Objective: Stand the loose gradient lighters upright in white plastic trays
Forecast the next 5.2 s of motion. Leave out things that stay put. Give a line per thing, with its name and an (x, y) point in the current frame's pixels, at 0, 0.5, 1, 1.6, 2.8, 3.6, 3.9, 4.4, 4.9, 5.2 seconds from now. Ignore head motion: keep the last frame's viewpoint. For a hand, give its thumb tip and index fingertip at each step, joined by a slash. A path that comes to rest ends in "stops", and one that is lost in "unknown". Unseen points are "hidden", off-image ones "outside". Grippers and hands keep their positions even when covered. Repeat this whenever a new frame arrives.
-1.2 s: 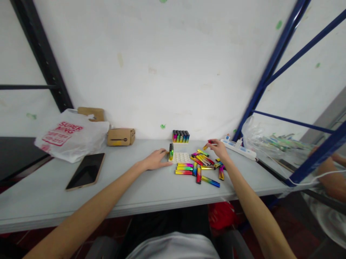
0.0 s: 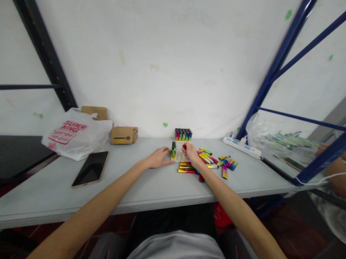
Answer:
red-yellow gradient lighter: (185, 144) (182, 150) (174, 153) (174, 155) (170, 154) stops
green-yellow gradient lighter: (205, 151) (205, 151) (205, 151) (205, 151) (201, 136) (186, 144) (185, 146) (180, 149) (176, 148) (175, 148)

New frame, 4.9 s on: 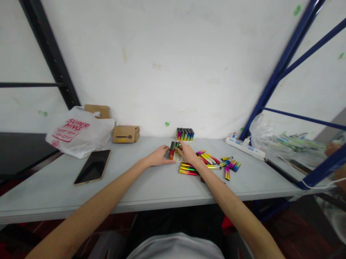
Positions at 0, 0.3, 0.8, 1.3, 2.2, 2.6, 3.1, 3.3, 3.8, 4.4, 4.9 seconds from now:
magenta-yellow gradient lighter: hidden hidden hidden (195, 151) (195, 141) (194, 145) (184, 150) (181, 149) (177, 149) stops
right hand: (176, 149)/(176, 145) (183, 149)/(182, 148) (198, 152)/(194, 149) (198, 152)/(196, 151) (190, 139)/(191, 145) (189, 143)/(193, 150) (182, 145)/(184, 149) (181, 145)/(183, 150) (176, 150)/(178, 150) (194, 166)/(193, 164) (192, 160)/(192, 161)

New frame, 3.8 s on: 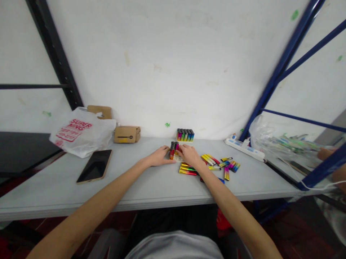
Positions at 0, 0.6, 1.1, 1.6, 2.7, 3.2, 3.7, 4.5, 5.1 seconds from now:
magenta-yellow gradient lighter: (189, 165) (189, 165) (186, 161) (186, 152) (184, 148) (186, 147) (184, 147) (177, 150) (176, 149)
right hand: (177, 151)/(179, 151) (194, 166)/(193, 164) (192, 160)/(192, 161) (187, 143)/(188, 148) (183, 139)/(183, 146) (185, 142)/(188, 150) (185, 139)/(181, 146) (176, 149)/(177, 149) (175, 151)/(180, 152)

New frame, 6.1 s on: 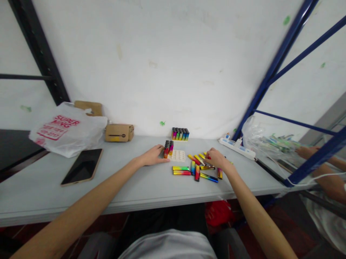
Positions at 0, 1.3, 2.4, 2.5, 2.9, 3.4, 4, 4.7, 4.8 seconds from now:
silver-gold gradient lighter: (209, 156) (180, 146) (175, 149) (174, 150) (173, 151) stops
right hand: (206, 159)/(207, 160) (176, 145)/(182, 152) (173, 146)/(177, 152) (174, 145)/(175, 151) (174, 147)/(177, 154) (170, 152)/(172, 154) (204, 153)/(202, 155) (229, 165)/(225, 162) (229, 164)/(225, 162)

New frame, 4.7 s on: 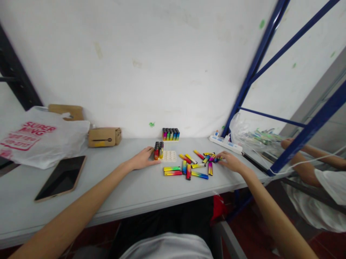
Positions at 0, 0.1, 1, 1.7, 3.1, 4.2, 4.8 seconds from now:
blue-yellow gradient lighter: (217, 159) (216, 159) hidden (171, 146) (161, 155) (158, 156) (158, 156)
red-yellow gradient lighter: (199, 155) (199, 155) (199, 155) (199, 155) (199, 155) (196, 153) (182, 143)

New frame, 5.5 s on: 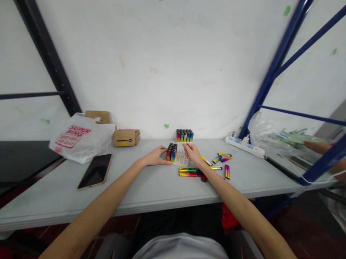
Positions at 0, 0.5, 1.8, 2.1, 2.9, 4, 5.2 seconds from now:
red-yellow gradient lighter: (189, 146) (187, 148) (179, 149) stops
green-yellow gradient lighter: (188, 170) (188, 170) (188, 170) (187, 168) (198, 139) (186, 148) (179, 151)
right hand: (183, 144)/(187, 151) (184, 142)/(184, 147) (195, 159)/(193, 158) (191, 170)/(189, 168) (199, 133)/(197, 132) (181, 147)/(181, 149) (180, 151)/(181, 150)

